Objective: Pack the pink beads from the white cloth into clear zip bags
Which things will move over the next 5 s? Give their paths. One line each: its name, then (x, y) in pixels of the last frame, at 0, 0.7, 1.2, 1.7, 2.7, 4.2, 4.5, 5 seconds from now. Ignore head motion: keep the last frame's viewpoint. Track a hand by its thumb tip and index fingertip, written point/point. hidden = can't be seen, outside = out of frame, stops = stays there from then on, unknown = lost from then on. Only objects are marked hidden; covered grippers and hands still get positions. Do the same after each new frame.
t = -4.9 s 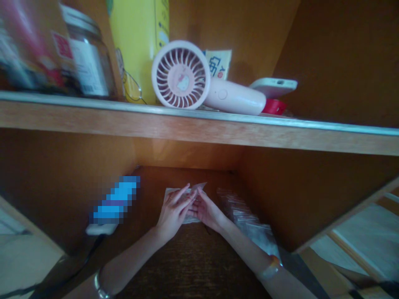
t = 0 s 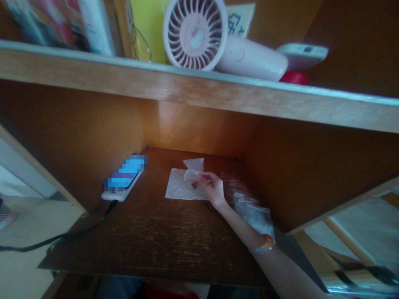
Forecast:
small clear zip bag: (193, 169) (193, 169) (193, 169) (193, 169) (191, 166) (182, 172) (192, 169) (192, 173)
right hand: (202, 176)/(200, 176) (202, 176)/(200, 176) (202, 176)/(200, 176) (202, 176)/(200, 176) (200, 176)/(198, 176) (191, 185)/(191, 187) (198, 177)/(197, 181) (196, 178)/(195, 181)

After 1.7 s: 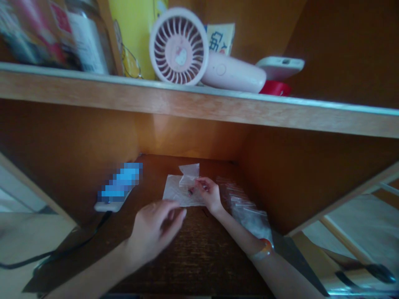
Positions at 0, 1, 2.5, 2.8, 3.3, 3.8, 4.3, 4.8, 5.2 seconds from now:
small clear zip bag: (189, 175) (187, 172) (177, 179) (187, 175) (188, 180) (188, 180) (188, 181) (192, 185) (192, 185)
right hand: (197, 182)/(196, 182) (196, 182)/(193, 182) (187, 192)/(187, 194) (194, 183)/(193, 187) (192, 185)/(191, 187) (192, 185)/(190, 189) (190, 187)/(188, 190) (190, 188)/(190, 189) (190, 189)/(186, 191)

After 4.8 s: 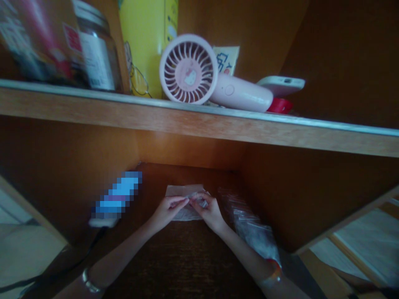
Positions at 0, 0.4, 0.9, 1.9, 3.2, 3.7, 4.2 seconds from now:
small clear zip bag: (193, 197) (194, 197) (192, 195) (155, 183) (155, 189) stops
left hand: (189, 202)/(193, 203) (188, 202)/(192, 200) (188, 200)/(189, 204) (155, 187)/(154, 195) (177, 203)/(176, 197) (177, 203)/(175, 195) (181, 204)/(181, 201)
right hand: (191, 201)/(191, 201) (192, 201)/(188, 203) (191, 200)/(197, 212) (196, 198)/(195, 202) unknown

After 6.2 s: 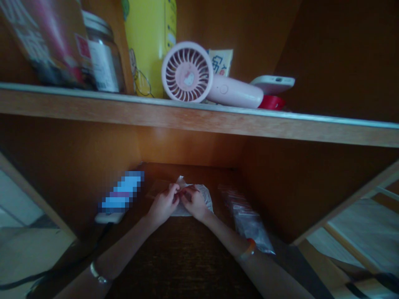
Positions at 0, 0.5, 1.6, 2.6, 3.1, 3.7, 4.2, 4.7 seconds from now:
small clear zip bag: (181, 183) (182, 183) (182, 182) (189, 179) (191, 186) (190, 188) (190, 189) (191, 183)
left hand: (176, 196)/(180, 191) (175, 196)/(180, 193) (176, 191)/(179, 179) (181, 192)/(187, 186) (180, 194)/(186, 194) (180, 200)/(183, 199) (180, 201)/(182, 191) (180, 196)/(182, 190)
right hand: (182, 195)/(179, 196) (183, 195)/(181, 197) (181, 196)/(180, 197) (192, 182)/(192, 174) (193, 181)/(193, 174) (190, 183)/(198, 174) (188, 189)/(196, 172) (191, 186)/(198, 172)

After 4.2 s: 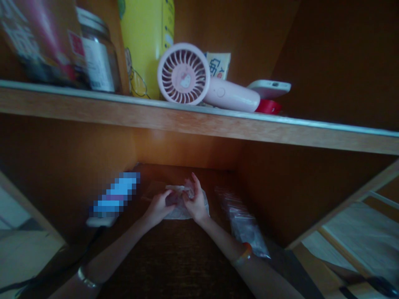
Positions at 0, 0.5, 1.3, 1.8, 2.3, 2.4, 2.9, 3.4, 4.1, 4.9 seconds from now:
small clear zip bag: (186, 192) (187, 185) (186, 184) (181, 178) (175, 174) (175, 174) (176, 176) (178, 176) (176, 176) (179, 178)
left hand: (176, 204)/(178, 194) (176, 198)/(179, 192) (178, 194)/(178, 197) (172, 188)/(171, 192) (171, 187)/(170, 188) (171, 187)/(170, 188) (171, 188)/(170, 189) (171, 189)/(171, 189) (170, 189)/(170, 189) (173, 190)/(173, 191)
right hand: (184, 191)/(192, 174) (187, 188)/(195, 174) (197, 182)/(192, 182) (188, 185)/(187, 184) (187, 187)/(185, 187) (188, 186)/(185, 186) (185, 187)/(183, 188) (187, 187)/(185, 186) (186, 188)/(184, 188) (180, 191)/(178, 192)

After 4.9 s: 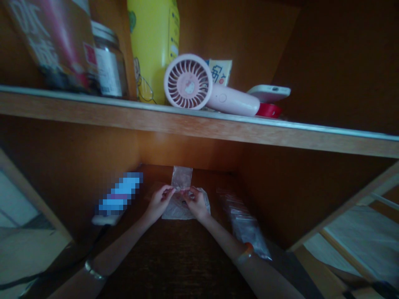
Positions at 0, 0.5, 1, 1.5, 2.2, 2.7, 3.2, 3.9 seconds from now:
right hand: (182, 191)/(180, 193) (182, 192)/(181, 192) (184, 191)/(182, 191) (182, 194)/(180, 194) (182, 192)/(180, 194) (182, 192)/(181, 193) (182, 192)/(180, 194) (179, 194)/(180, 203)

